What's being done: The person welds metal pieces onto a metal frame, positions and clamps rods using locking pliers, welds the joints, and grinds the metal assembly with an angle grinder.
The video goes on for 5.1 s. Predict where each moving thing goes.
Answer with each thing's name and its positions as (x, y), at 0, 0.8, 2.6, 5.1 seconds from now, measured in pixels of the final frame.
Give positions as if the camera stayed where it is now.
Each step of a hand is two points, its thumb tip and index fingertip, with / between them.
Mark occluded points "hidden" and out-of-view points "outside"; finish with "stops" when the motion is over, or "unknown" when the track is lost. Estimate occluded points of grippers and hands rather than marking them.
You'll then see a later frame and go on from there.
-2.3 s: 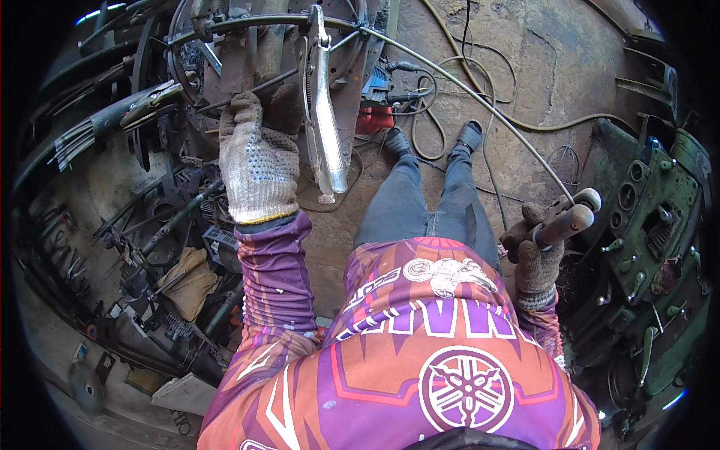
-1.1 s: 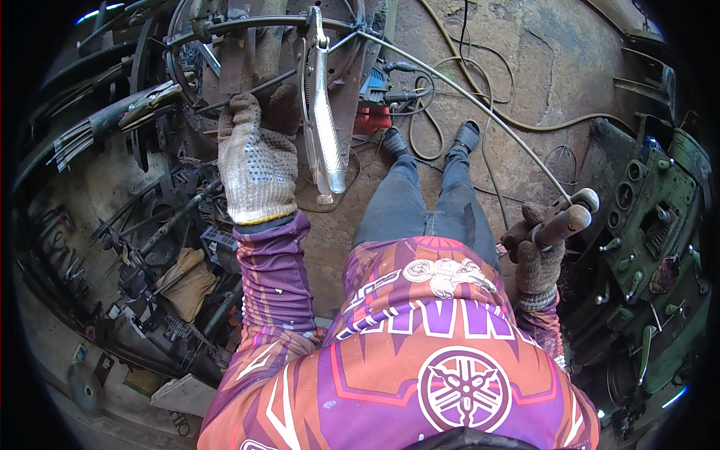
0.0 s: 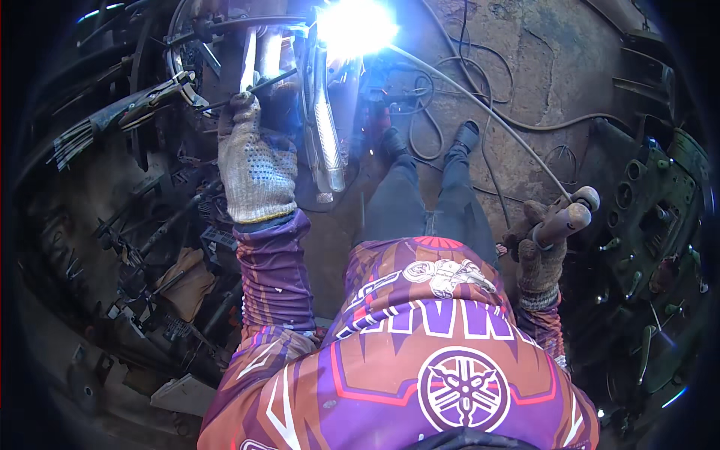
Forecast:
welding electrode holder with rod: (558, 225) (558, 226) (554, 227) (543, 225)
left hand: (244, 101)/(245, 96) (236, 105)/(246, 94) (243, 105)/(247, 100) (231, 130)/(224, 116)
right hand: (520, 244)/(533, 208) (522, 243)/(527, 207) (519, 248)/(525, 204) (506, 245)/(510, 208)

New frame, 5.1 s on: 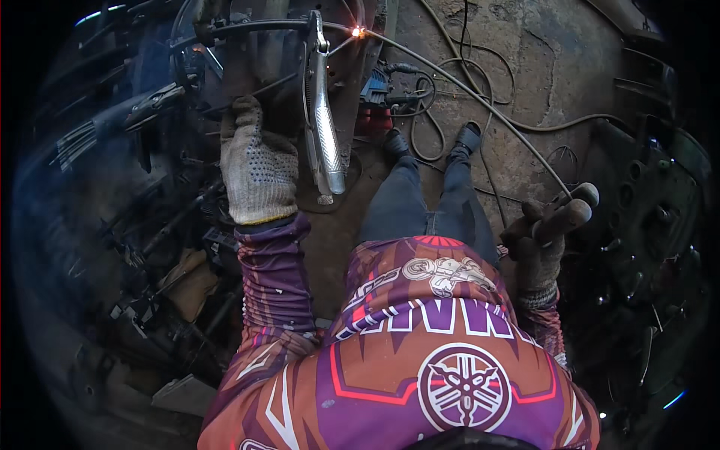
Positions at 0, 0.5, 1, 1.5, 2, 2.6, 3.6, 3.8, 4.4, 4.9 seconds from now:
welding electrode holder with rod: (558, 222) (556, 223) (555, 224) (552, 225) (569, 224) (582, 218) (592, 212) (592, 213) (609, 218) (616, 245)
left hand: (260, 115)/(252, 101) (253, 97)/(261, 87) (252, 105)/(258, 93) (253, 105)/(252, 97) (271, 125)/(257, 99) (256, 95)/(260, 88) (261, 89)/(263, 81) (249, 85)/(266, 79) (262, 78)/(273, 70) (263, 73)/(275, 68)
right hand: (524, 239)/(526, 205) (521, 238)/(527, 204) (514, 242)/(524, 210) (514, 244)/(521, 210) (531, 246)/(533, 200) (542, 244)/(544, 198) (552, 238)/(553, 195) (553, 241)/(554, 196) (568, 256)/(569, 194) (591, 268)/(594, 194)

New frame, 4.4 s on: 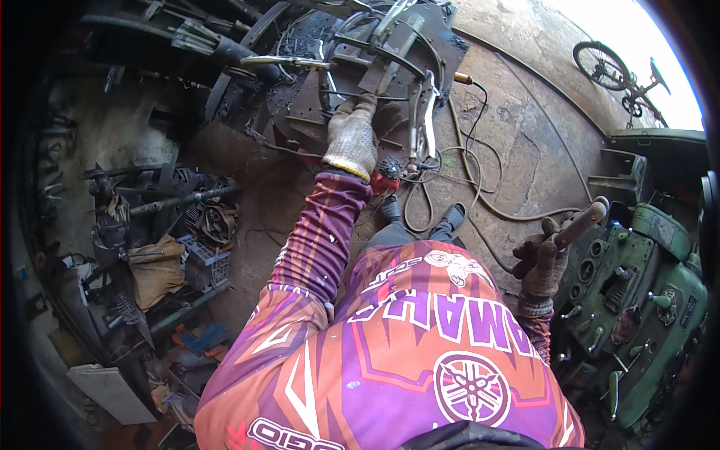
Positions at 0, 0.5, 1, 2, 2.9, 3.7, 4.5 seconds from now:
welding electrode holder with rod: (575, 226) (582, 227) (595, 215) hidden hidden outside hidden
left hand: (368, 92)/(371, 92) (372, 88)/(379, 90) (381, 89)/(390, 92) (347, 109)/(353, 108) (339, 130)/(342, 127) (341, 116)/(342, 111) (346, 122)/(344, 109)
right hand: (552, 247)/(546, 222) (570, 235)/(564, 209) (576, 213)/(584, 197) unknown

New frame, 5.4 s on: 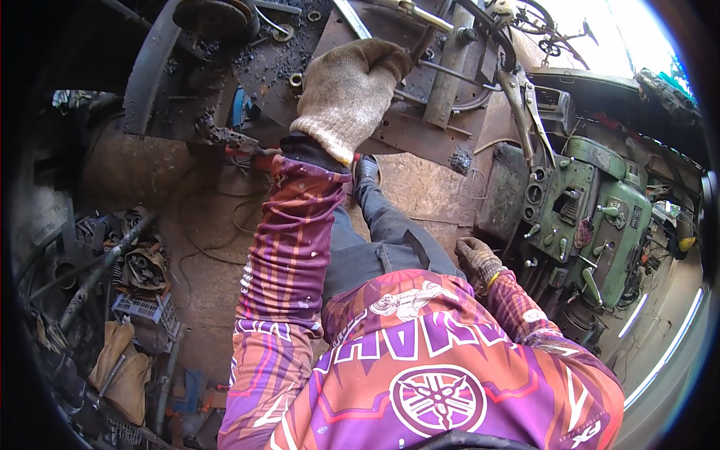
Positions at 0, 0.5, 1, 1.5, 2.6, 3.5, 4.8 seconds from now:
left hand: (401, 64)/(394, 58) (397, 70)/(394, 62) (410, 70)/(407, 54) (440, 78)/(418, 71) (411, 78)/(401, 64) (426, 73)/(410, 64) (353, 128)/(339, 111)
right hand: (457, 242)/(454, 246) (452, 242)/(450, 243) (451, 249)/(451, 250) (457, 213)/(458, 193) (446, 89)/(453, 71) (446, 81)/(454, 70) (450, 111)/(467, 82)

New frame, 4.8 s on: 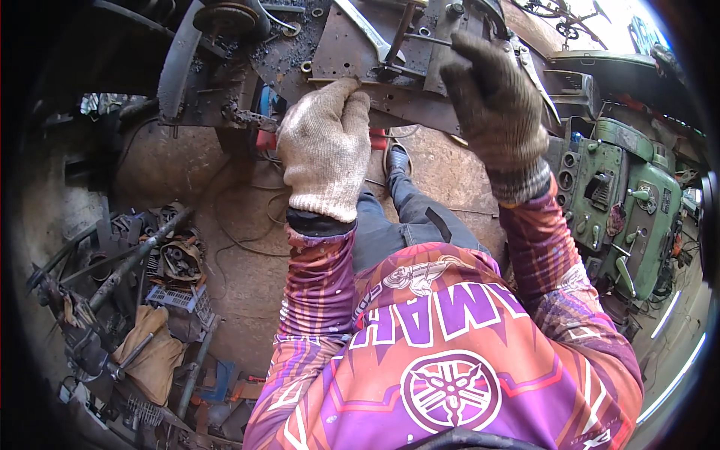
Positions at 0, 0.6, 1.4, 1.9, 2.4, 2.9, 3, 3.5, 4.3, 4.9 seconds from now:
left hand: (360, 98)/(348, 86) (384, 80)/(369, 68) (372, 60)/(339, 61) (354, 71)/(333, 66) (338, 109)/(318, 103) (356, 114)/(342, 117) (357, 125)/(343, 121) (350, 158)/(325, 157) (350, 135)/(326, 130) (351, 93)/(332, 94)
right hand: (447, 74)/(458, 45) (483, 203)/(485, 199) (500, 167)/(499, 171) (488, 133)/(486, 138) (501, 96)/(502, 101) (500, 77)/(500, 81) (497, 74)/(497, 79) (462, 16)/(459, 19) outside outside

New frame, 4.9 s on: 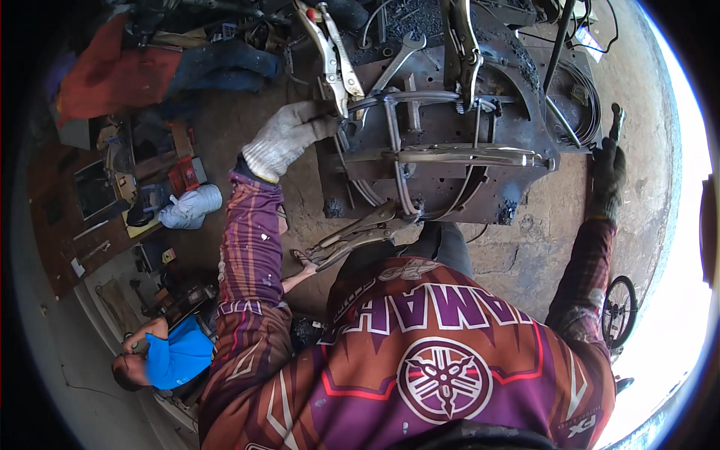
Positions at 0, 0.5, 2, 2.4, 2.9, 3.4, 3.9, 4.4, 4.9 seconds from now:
metal-handled hammer: (614, 135) (587, 277) (341, 219) (349, 220) (345, 228) (348, 237) (349, 262) (275, 225) (281, 162)
left hand: (332, 126)/(339, 112) (358, 117)/(371, 102) (390, 190)/(405, 181) (389, 195)/(404, 185) (390, 205)/(409, 187) (397, 206)/(409, 194) (384, 190)/(409, 174) (287, 227)/(328, 210) (278, 171)/(294, 160)
right hand: (606, 140)/(599, 144) (580, 262)/(580, 246) (341, 238)/(366, 232) (354, 237)/(376, 230) (347, 244)/(371, 236) (352, 249)/(376, 239) (349, 262)/(368, 253) (302, 224)/(331, 213) (279, 200)/(316, 184)

